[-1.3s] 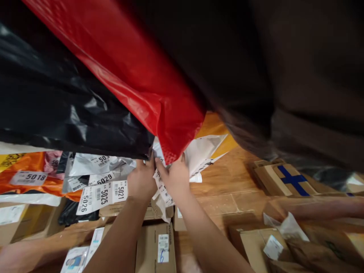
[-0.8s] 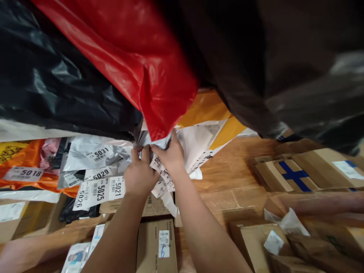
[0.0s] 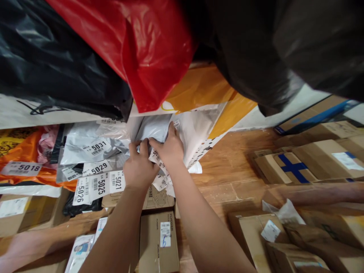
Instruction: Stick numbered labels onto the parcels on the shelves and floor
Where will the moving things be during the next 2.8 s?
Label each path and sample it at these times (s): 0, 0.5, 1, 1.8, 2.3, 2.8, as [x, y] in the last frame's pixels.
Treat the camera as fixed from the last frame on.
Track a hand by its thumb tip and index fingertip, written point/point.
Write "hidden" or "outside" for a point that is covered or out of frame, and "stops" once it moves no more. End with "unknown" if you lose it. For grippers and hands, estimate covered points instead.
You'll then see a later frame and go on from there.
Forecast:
strip of numbered labels: [161, 173] [162, 173] [163, 172] [159, 239] outside hidden
light grey plastic mailer: [155, 130] [155, 129] [156, 128] [164, 154] stops
left hand: [152, 156]/[146, 140] [153, 157]/[146, 140] [155, 155]/[147, 140] [157, 148]/[150, 141] outside unknown
right hand: [150, 138]/[171, 121] [150, 139]/[171, 120] [150, 138]/[172, 120] [178, 259]/[173, 260] unknown

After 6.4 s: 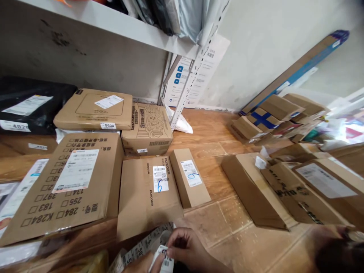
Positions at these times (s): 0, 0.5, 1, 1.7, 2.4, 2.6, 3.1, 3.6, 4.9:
strip of numbered labels: [152, 249] hidden hidden outside outside outside outside outside outside
right hand: [166, 254]/[168, 249] [199, 207]/[199, 209] [193, 207]/[192, 215] [160, 232]/[160, 232] [159, 234]/[160, 236] [160, 233]/[160, 234] [160, 231]/[161, 231] stops

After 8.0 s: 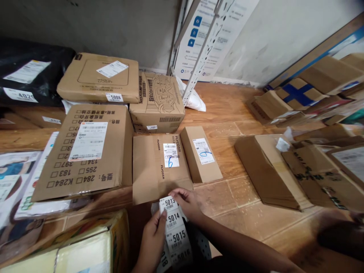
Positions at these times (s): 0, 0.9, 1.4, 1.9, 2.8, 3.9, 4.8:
left hand: [168, 209]/[173, 209] [165, 207]/[173, 210] [165, 207]/[174, 211] [169, 210]/[172, 209] [168, 211]/[171, 209] [169, 210]/[172, 210] [180, 225]/[175, 208]

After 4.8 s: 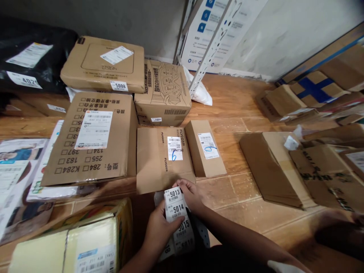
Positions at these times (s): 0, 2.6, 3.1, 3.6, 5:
strip of numbered labels: [179, 221] hidden outside outside outside

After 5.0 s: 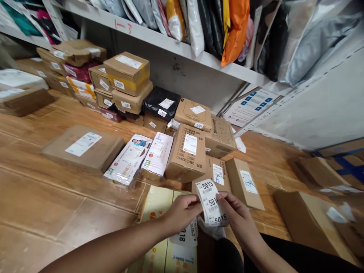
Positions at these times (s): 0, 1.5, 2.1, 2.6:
strip of numbered labels: [209, 209] [192, 198] [198, 204] [207, 211]
left hand: [206, 203]/[211, 210] [177, 172]/[180, 178] [189, 183]/[194, 195] [208, 223]/[212, 233]
right hand: [216, 195]/[214, 199] [206, 202]/[204, 208] [209, 194]/[209, 198] [212, 188]/[214, 190]

